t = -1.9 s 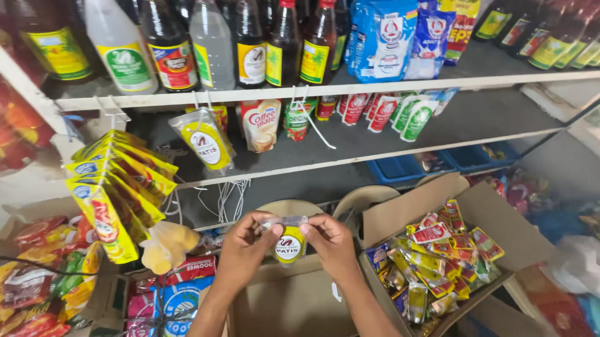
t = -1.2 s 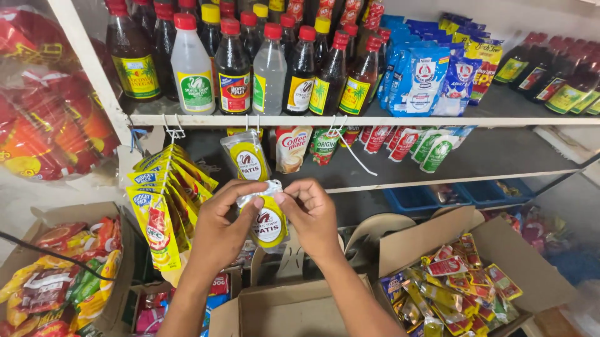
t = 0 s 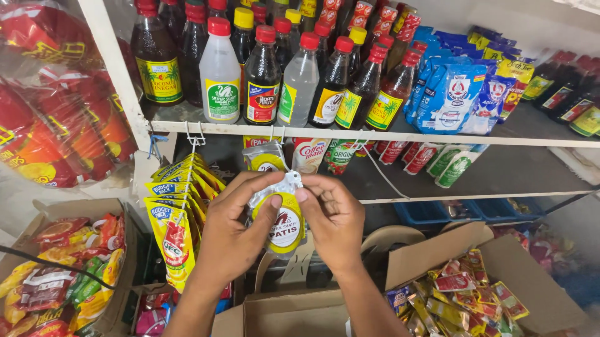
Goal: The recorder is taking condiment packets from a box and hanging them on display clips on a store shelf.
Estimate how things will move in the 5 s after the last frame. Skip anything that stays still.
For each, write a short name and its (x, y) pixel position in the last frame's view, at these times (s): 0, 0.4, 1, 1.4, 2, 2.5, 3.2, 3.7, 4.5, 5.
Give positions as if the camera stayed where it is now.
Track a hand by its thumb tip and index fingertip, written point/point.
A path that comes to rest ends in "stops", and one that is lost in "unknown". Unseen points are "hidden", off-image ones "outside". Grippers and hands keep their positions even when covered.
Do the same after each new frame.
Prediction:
yellow Patis fish sauce pouch: (281, 217) (280, 215) (278, 214) (276, 200) (272, 181) stops
left hand: (280, 202)/(282, 177) (279, 201)/(281, 174) (277, 198)/(278, 173) (272, 187)/(273, 168) (266, 163)/(251, 153) (265, 170)/(246, 159) (273, 209)/(260, 197) (271, 218)/(262, 206) (308, 302)/(301, 286) outside
right hand: (301, 193)/(302, 179) (302, 189)/(301, 176) (300, 192)/(299, 176) (293, 186)/(290, 173) (287, 164)/(287, 157) (286, 170)/(286, 166) (291, 200)/(289, 195) (291, 207)/(290, 201) (336, 295)/(334, 287) outside

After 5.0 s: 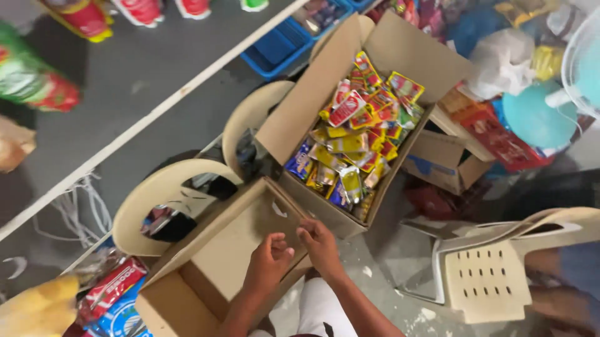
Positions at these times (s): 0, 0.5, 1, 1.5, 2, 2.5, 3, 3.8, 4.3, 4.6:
yellow Patis fish sauce pouch: (351, 183) (351, 183) (351, 181) (341, 197) (350, 185) (338, 196) (300, 214) outside outside outside
left hand: (291, 250)/(282, 237) (343, 206)/(334, 199) (350, 205)/(341, 201) (344, 211)/(337, 205) (356, 195)/(347, 198) (337, 196)/(335, 199) (299, 212)/(298, 204) outside outside outside
right hand: (301, 231)/(302, 224) (349, 198)/(351, 194) (350, 198)/(361, 185) (347, 211)/(352, 199) (352, 199)/(360, 192) (348, 190)/(347, 186) (308, 200)/(305, 199) (87, 329)/(89, 317) outside outside

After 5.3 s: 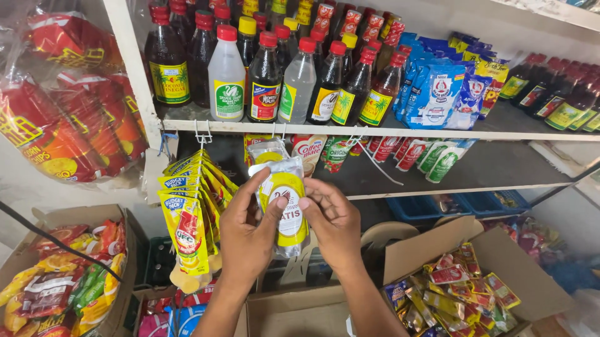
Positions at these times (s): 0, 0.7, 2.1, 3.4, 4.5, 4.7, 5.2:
yellow Patis fish sauce pouch: (283, 207) (284, 210) (278, 196) (273, 177) hidden hidden hidden
left hand: (285, 202)/(270, 171) (287, 202)/(270, 169) (280, 191)/(266, 168) (276, 202)/(256, 184) (382, 325)/(372, 310) (417, 334)/(407, 321) (428, 328)/(425, 314)
right hand: (303, 203)/(304, 182) (303, 203)/(305, 185) (291, 191)/(293, 167) (297, 198)/(304, 177) (399, 320)/(400, 312) (416, 328)/(419, 322) (427, 331)/(435, 330)

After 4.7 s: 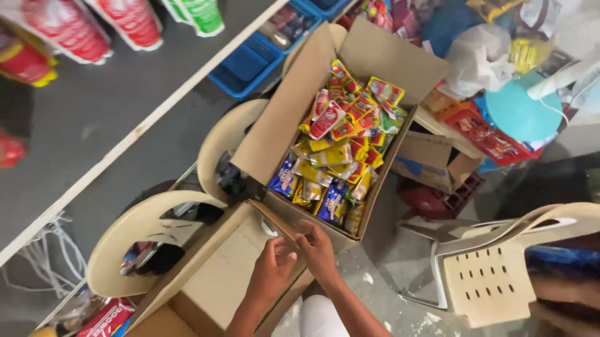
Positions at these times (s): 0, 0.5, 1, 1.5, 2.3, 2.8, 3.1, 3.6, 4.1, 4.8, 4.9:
yellow Patis fish sauce pouch: (311, 172) (311, 172) (310, 180) (309, 200) (288, 220) (207, 317) outside outside outside outside outside
left hand: (294, 254)/(283, 240) (326, 195)/(319, 182) (319, 181)/(312, 182) (315, 206)/(309, 203) (285, 213)/(285, 210) (195, 309)/(173, 287) outside outside outside unknown
right hand: (298, 236)/(301, 223) (329, 192)/(337, 183) (321, 195)/(327, 193) (329, 205)/(329, 200) (298, 211)/(298, 211) (222, 283)/(225, 280) outside outside outside outside outside

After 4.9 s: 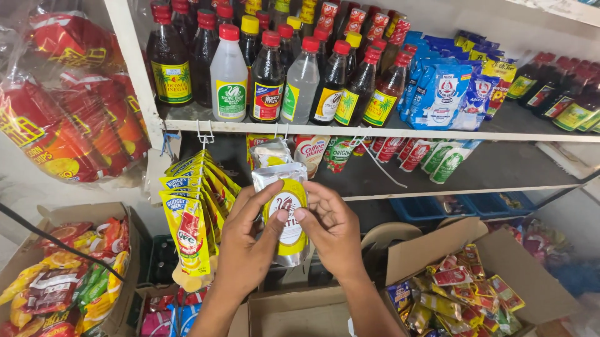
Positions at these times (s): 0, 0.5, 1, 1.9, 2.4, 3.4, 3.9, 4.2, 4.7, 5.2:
yellow Patis fish sauce pouch: (285, 214) (283, 213) (279, 199) (278, 185) stops
left hand: (287, 216)/(282, 184) (285, 214)/(280, 184) (278, 199)/(274, 177) (280, 202)/(275, 194) (281, 214)/(273, 211) outside (427, 333)/(420, 322) (416, 332)/(412, 318) (423, 327)/(408, 314) (423, 329)/(412, 334)
right hand: (298, 212)/(304, 184) (295, 211)/(300, 183) (289, 200)/(293, 176) (291, 200)/(296, 178) (305, 212)/(312, 189) (433, 332)/(432, 328) (432, 332)/(427, 330) (418, 333)/(419, 333) (420, 325)/(417, 325) outside/(415, 335)

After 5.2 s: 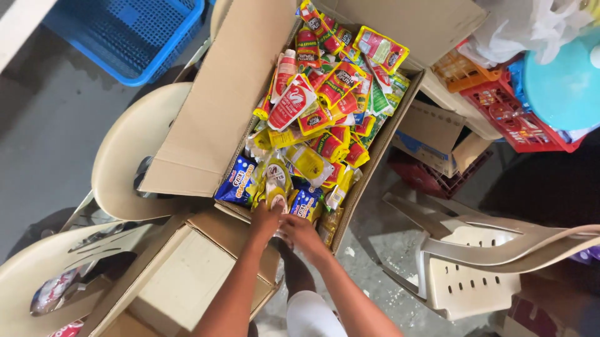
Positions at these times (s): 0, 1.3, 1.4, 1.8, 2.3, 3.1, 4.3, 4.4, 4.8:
yellow Patis fish sauce pouch: (276, 195) outside outside outside outside hidden hidden hidden hidden
left hand: (283, 202)/(278, 208) outside outside outside outside unknown
right hand: (280, 226)/(274, 221) outside outside outside outside unknown

